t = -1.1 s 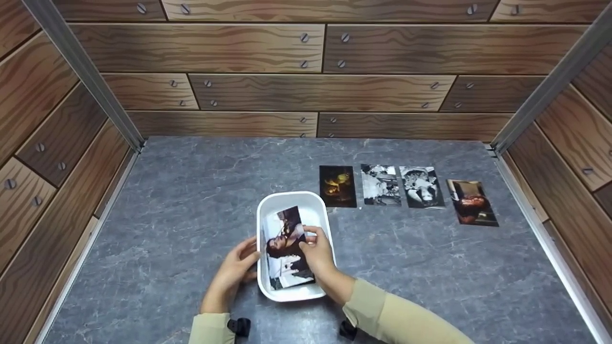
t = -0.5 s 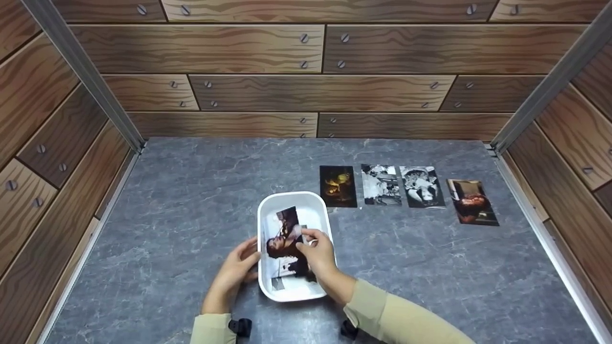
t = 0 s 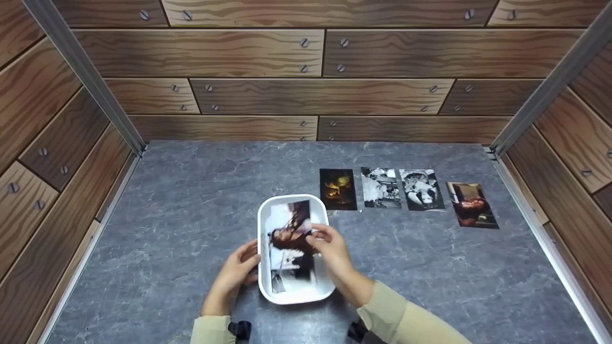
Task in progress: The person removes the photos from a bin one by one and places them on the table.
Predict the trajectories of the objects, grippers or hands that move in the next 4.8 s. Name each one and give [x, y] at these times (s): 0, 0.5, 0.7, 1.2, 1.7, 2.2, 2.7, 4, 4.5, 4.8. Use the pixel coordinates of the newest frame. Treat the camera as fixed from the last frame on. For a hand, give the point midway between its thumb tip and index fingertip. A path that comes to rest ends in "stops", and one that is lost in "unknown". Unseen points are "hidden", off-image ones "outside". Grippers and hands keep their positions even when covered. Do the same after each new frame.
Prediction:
color photo of long-haired person: [290, 236] [369, 220] [379, 236] [378, 246] stops
black-and-white photo of a couple: hidden [291, 260] [291, 260] [291, 260] [291, 260] [291, 260] [291, 260] [289, 258] [296, 247] [361, 230]
right hand: [320, 235] [394, 227] [401, 237] [403, 247] [406, 240] [372, 211] [314, 235] [311, 249] [327, 237] [384, 228]

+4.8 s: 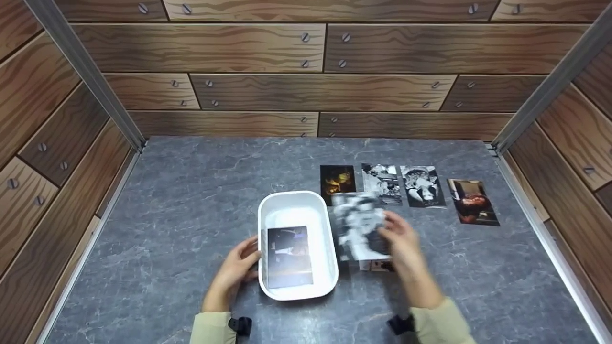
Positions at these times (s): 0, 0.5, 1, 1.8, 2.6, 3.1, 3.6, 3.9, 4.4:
black-and-white photo of a couple: [361, 226] [435, 246] [435, 250] stops
dark color photo of man in suit: [289, 257] [289, 257] [289, 257] [289, 257] [289, 257] [287, 256] [288, 255] [288, 254] [298, 233]
right hand: [384, 224] [458, 243] [457, 252] [384, 213] [309, 250] [309, 249] [315, 243] [312, 243] [321, 233]

